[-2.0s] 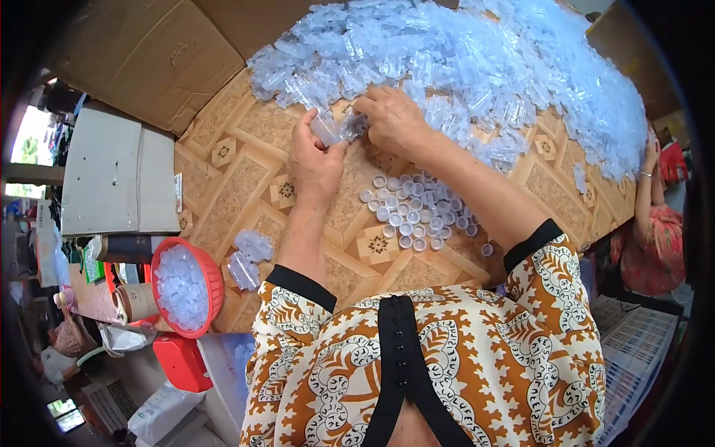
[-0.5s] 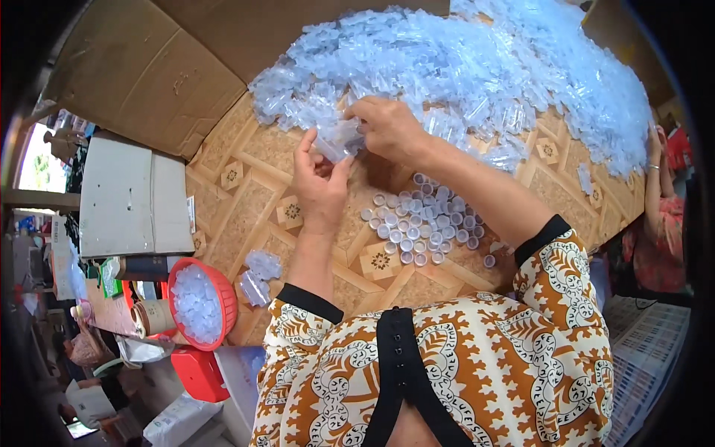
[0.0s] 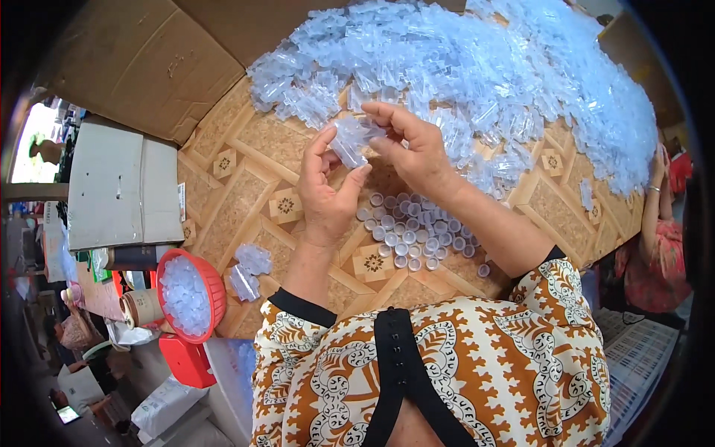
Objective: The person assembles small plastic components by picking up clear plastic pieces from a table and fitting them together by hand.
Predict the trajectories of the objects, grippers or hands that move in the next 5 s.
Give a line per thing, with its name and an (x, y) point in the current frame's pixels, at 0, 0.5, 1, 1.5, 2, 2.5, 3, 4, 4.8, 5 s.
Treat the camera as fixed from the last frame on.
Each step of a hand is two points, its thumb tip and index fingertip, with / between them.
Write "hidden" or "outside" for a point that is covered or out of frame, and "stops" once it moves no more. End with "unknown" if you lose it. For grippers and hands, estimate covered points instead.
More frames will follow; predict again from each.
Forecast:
clear plastic housing: (351, 142) (359, 148) (360, 150) (361, 148) (364, 151) (360, 149) (361, 151) stops
left hand: (362, 167)/(332, 130) (365, 174)/(338, 131) (366, 175)/(341, 131) (372, 176)/(345, 129) (370, 176)/(350, 132) (365, 177)/(344, 133) (367, 178)/(343, 133) (368, 179)/(346, 135) (368, 179)/(353, 144) (368, 177)/(352, 143)
right hand: (372, 145)/(367, 111) (370, 174)/(354, 123) (369, 181)/(352, 117) (370, 185)/(356, 120) (371, 185)/(355, 124) (370, 183)/(355, 119) (370, 186)/(353, 122) (370, 186)/(357, 125) (374, 182)/(355, 129) (377, 181)/(355, 126)

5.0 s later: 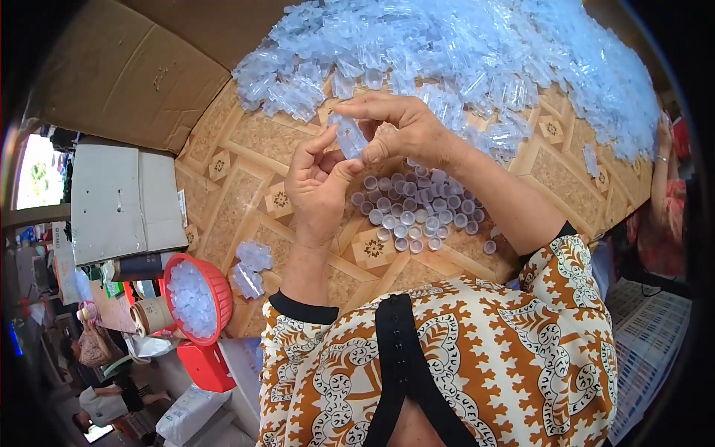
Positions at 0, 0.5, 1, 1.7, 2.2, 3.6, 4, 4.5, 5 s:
clear plastic housing: (349, 136) (347, 133) (345, 140) (384, 182) (369, 201) (369, 220) (377, 216) (371, 216) (386, 229)
small round plastic cap: hidden hidden hidden hidden hidden (380, 181) (386, 210) (381, 209) (396, 222)
left hand: (355, 160)/(335, 128) (355, 154)/(336, 125) (344, 155)/(331, 130) (391, 202)/(369, 167) (381, 214)/(361, 191) (367, 230)/(363, 204) (384, 221)/(368, 199) (381, 219)/(367, 203) (380, 234)/(388, 221)
right hand: (363, 162)/(336, 111) (355, 163)/(339, 112) (359, 126)/(343, 112) (408, 174)/(404, 160) (392, 193)/(380, 179) (384, 183)/(373, 175) (387, 213)/(375, 208) (380, 210)/(367, 191) (393, 228)/(368, 204)

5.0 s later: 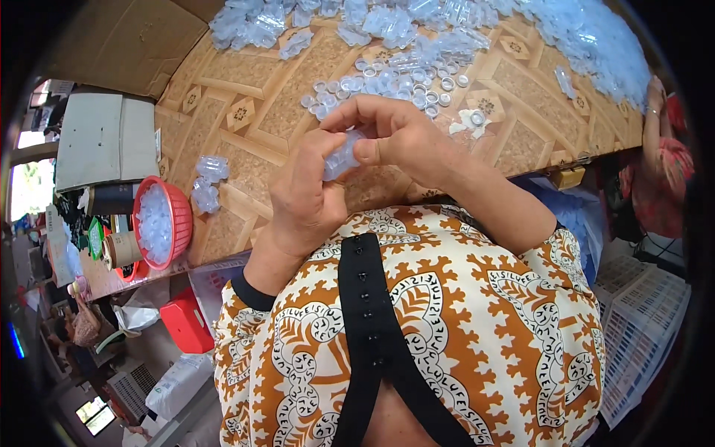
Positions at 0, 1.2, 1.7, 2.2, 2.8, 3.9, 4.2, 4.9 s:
clear plastic housing: (342, 155) (323, 151) (206, 199) hidden hidden hidden hidden hidden
assembled clear plastic part: (212, 169) (212, 169) (212, 169) (224, 199) hidden hidden hidden hidden
clear plastic housing: hidden hidden hidden hidden hidden (300, 60) (300, 60) (287, 91)
left hand: (337, 164)/(341, 138) (337, 160)/(324, 137) (223, 206)/(206, 187) (239, 203)/(225, 184) (248, 205)/(238, 190) (296, 105)/(290, 95) (300, 87)/(291, 75) (300, 94)/(287, 76)
right hand: (349, 154)/(325, 129) (360, 150)/(342, 132) (365, 118)/(349, 103) (366, 129)/(349, 120) (353, 100)/(342, 96) (376, 121)/(361, 110) (375, 115)/(363, 107) (377, 114)/(366, 104)

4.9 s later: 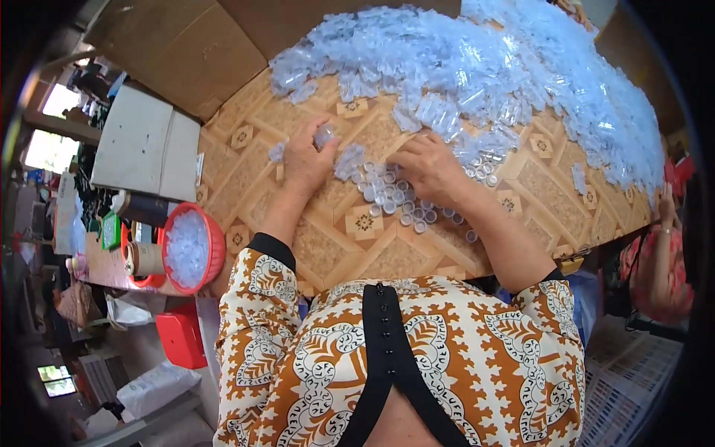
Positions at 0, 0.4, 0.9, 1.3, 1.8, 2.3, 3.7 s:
clear plastic housing: (324, 136) (316, 142) (357, 130) (367, 130) (372, 141) (371, 143) (348, 132)
clear plastic half shell: (349, 161) (349, 161) (363, 120) (380, 115) (388, 119) (386, 121) hidden
left hand: (335, 141)/(326, 121) (328, 146)/(320, 130) (355, 136)/(349, 116) (350, 136)/(360, 109) (364, 157)/(370, 118) (376, 166)/(363, 116) (363, 145)/(341, 117)
right hand: (404, 175)/(395, 164) (384, 161)/(376, 145) (374, 143)/(370, 111) (384, 142)/(381, 106) (389, 141)/(387, 109) (385, 154)/(385, 103) (366, 112)/(362, 103)

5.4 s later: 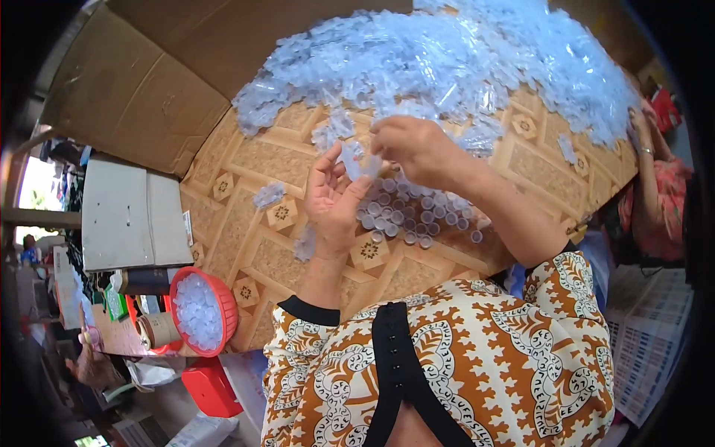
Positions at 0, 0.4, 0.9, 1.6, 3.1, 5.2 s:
clear plastic housing: (357, 161) (353, 163) (363, 168) (368, 168) (367, 166) (376, 198)
left hand: (367, 176)/(341, 145) (353, 179)/(333, 147) (361, 181)/(343, 146) (373, 194)/(351, 151) (374, 190)/(358, 152) (390, 204)/(371, 179)
right hand: (390, 156)/(385, 149) (376, 175)/(356, 145) (383, 195)/(360, 149) (388, 198)/(368, 145) (377, 187)/(366, 145) (387, 189)/(382, 182)

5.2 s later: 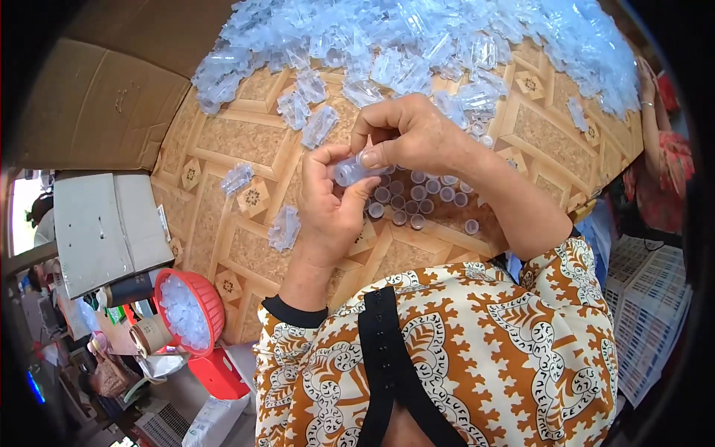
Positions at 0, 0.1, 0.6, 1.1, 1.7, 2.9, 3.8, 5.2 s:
clear plastic housing: (357, 170) (359, 170) (350, 182) (347, 173) (329, 207) (258, 284) stops
clear plastic half shell: (237, 178) (237, 178) (237, 178) (237, 178) (237, 178) (238, 172) (325, 133) (328, 127)
small round plastic cap: (364, 160) (367, 160) (364, 175) (352, 168) hidden hidden hidden hidden
left hand: (373, 177)/(348, 150) (374, 180)/(347, 151) (374, 194)/(344, 163) (365, 177)/(344, 146) (338, 211)/(327, 182) (251, 167)/(226, 158) (345, 145)/(304, 109) (346, 153)/(305, 113)
right hand: (367, 161)/(361, 152) (371, 163)/(364, 151) (361, 181)/(336, 164) (358, 167)/(339, 154) (335, 207)/(322, 188) (357, 116)/(349, 101) (332, 128)/(318, 121) (351, 143)/(333, 103)

